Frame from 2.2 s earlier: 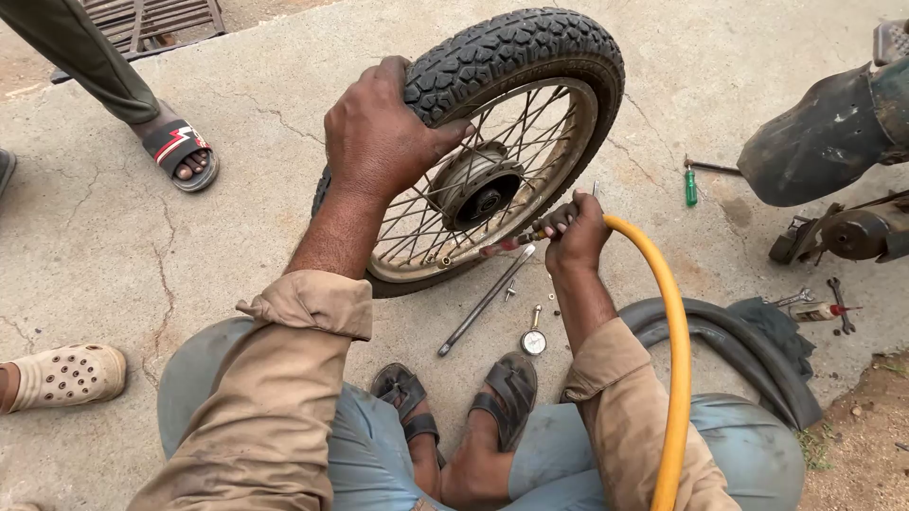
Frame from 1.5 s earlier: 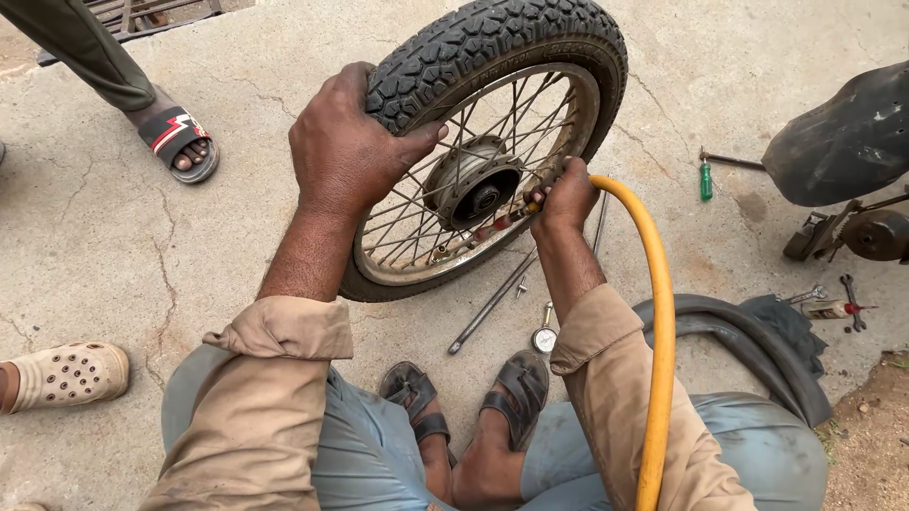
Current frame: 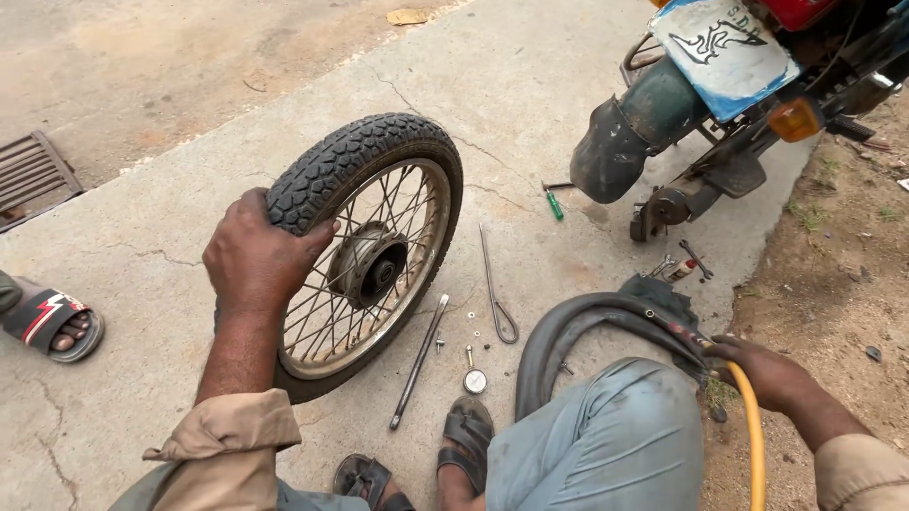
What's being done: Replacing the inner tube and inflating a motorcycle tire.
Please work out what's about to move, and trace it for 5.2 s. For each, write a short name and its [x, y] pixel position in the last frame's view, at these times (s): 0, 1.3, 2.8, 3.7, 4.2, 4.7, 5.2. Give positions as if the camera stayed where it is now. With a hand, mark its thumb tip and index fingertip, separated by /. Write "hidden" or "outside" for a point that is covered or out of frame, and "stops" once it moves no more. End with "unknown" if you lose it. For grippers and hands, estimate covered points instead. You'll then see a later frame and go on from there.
spoked motorcycle wheel with tire: [355, 258] [363, 246] [352, 224] [371, 250] stops
yellow air hose with nozzle: [741, 380] [605, 346] stops
dial tire pressure gauge: [474, 379] [418, 360] [385, 345] outside [372, 453] [371, 390] [369, 343]
left hand: [333, 228]/[266, 201] [367, 212]/[310, 189] [379, 216]/[318, 186] [371, 222]/[319, 199] [369, 221]/[317, 185] stops
right hand: [716, 371]/[703, 349] [408, 353]/[411, 339] [363, 333]/[367, 334] outside unknown

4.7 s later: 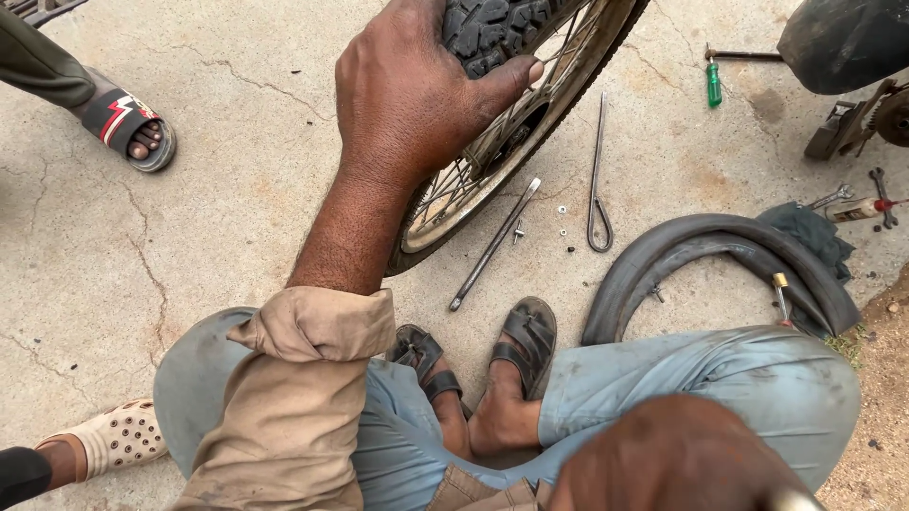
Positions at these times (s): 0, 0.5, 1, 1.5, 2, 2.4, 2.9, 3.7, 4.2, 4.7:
spoked motorcycle wheel with tire: [508, 116] [509, 106] [496, 106] [500, 113] [496, 114] [502, 96] stops
dial tire pressure gauge: [458, 278] [460, 225] [454, 224] [521, 308] [517, 300] stops
small metal valve core tool: [517, 231] [517, 231] [517, 231] [517, 231] [517, 231] [512, 232] [456, 206] [447, 199] stops
left hand: [529, 68]/outside [528, 62]/outside [529, 63]/outside [528, 54]/outside [523, 60]/outside [524, 58]/outside [522, 47]/outside [513, 47]/outside [517, 47]/outside [521, 50]/outside
right hand: [713, 491]/[613, 509] [449, 229]/[447, 210] [446, 229]/[448, 209] [497, 283]/[508, 276] [502, 256]/[515, 251] [508, 239]/[523, 235] [453, 202]/[456, 199] [437, 201]/[454, 203] stops

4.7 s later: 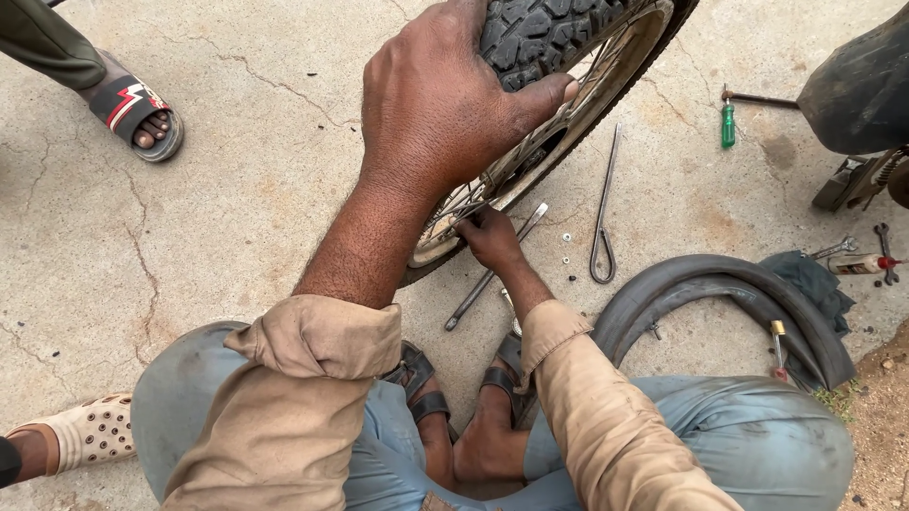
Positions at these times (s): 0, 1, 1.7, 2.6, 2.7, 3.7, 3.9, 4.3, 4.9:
small metal valve core tool: [462, 220] [458, 218] hidden hidden hidden hidden hidden hidden [477, 231]
left hand: [567, 86]/[500, 9] [562, 82]/[496, 6] [557, 81]/[490, 28] [560, 89]/[496, 27] [563, 90]/[496, 30] [577, 85]/[504, 42] [577, 85]/[504, 37] [573, 84]/[502, 34] [575, 86]/[512, 8]
right hand: [456, 221]/[463, 216] [444, 215]/[458, 213] [471, 247]/[464, 245] unknown

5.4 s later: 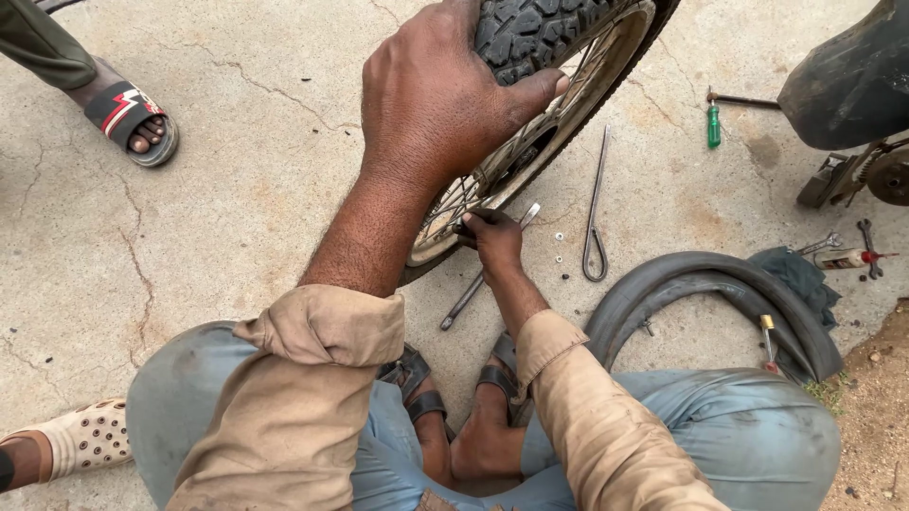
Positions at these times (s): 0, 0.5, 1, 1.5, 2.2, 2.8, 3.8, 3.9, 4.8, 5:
right hand: [468, 215]/[470, 211] [471, 219]/[472, 217] [477, 220]/[473, 213] [459, 242]/[451, 227] [459, 247]/[452, 237] [574, 510]/[520, 466] [456, 255]/[451, 227] [455, 255]/[450, 227] [470, 262]/[466, 258] [465, 255]/[462, 244]

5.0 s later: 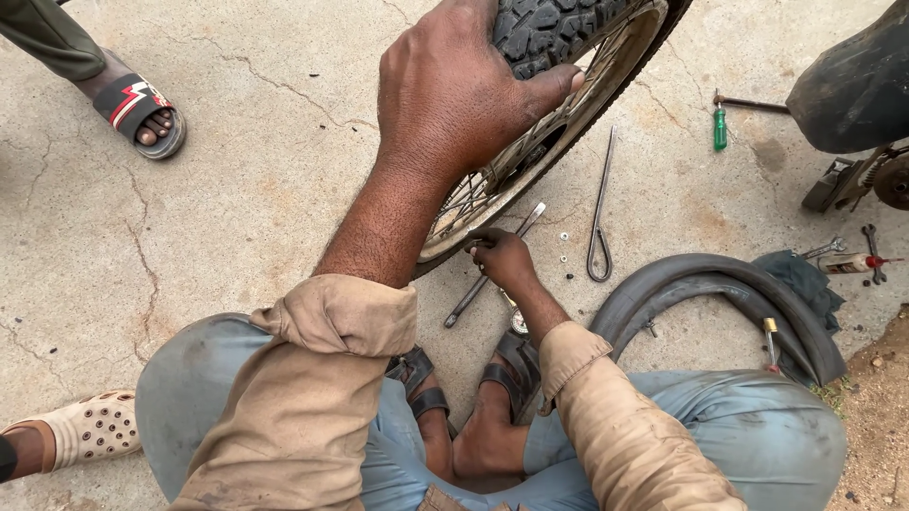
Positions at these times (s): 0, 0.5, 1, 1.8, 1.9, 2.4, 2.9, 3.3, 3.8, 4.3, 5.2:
spoked motorcycle wheel with tire: [540, 128] [538, 129] [536, 130] [536, 129] [537, 129] [532, 121] [528, 120] [531, 124] [522, 145] [522, 143] [551, 95]
left hand: [572, 75]/[513, 8] [573, 79]/[510, 9] [571, 79]/[509, 11] [569, 74]/[506, 4] [572, 74]/[510, 2] [567, 76]/[504, 0] [564, 74]/outside [567, 77]/[507, 6] [571, 78]/[495, 38] [576, 64]/[510, 44] [599, 93]/[531, 44]
right hand: [471, 252]/[468, 242] [470, 210]/[471, 205] [468, 213]/[468, 210] [446, 217]/[468, 232] [446, 216]/[466, 232] [463, 222]/[459, 215] [457, 218]/[461, 216] [456, 211]/[461, 209] [454, 207]/[459, 204] [454, 205]/[454, 200] [472, 209]/[476, 207]

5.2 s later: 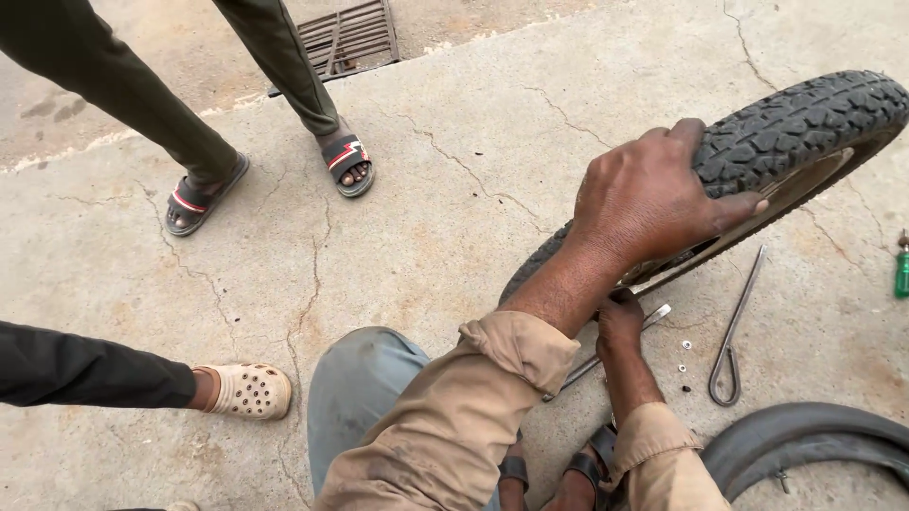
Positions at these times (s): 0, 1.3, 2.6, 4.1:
spoked motorcycle wheel with tire: [703, 199] [683, 210] [722, 240] [714, 265]
small metal valve core tool: hidden hidden [793, 244] [763, 262]
left hand: [755, 204]/[690, 155] [721, 187]/[662, 134] [747, 233]/[759, 155] [714, 258]/[714, 233]
right hand: [592, 287]/[596, 286] [583, 287]/[580, 283] [823, 251]/[805, 232] [808, 264]/[790, 240]

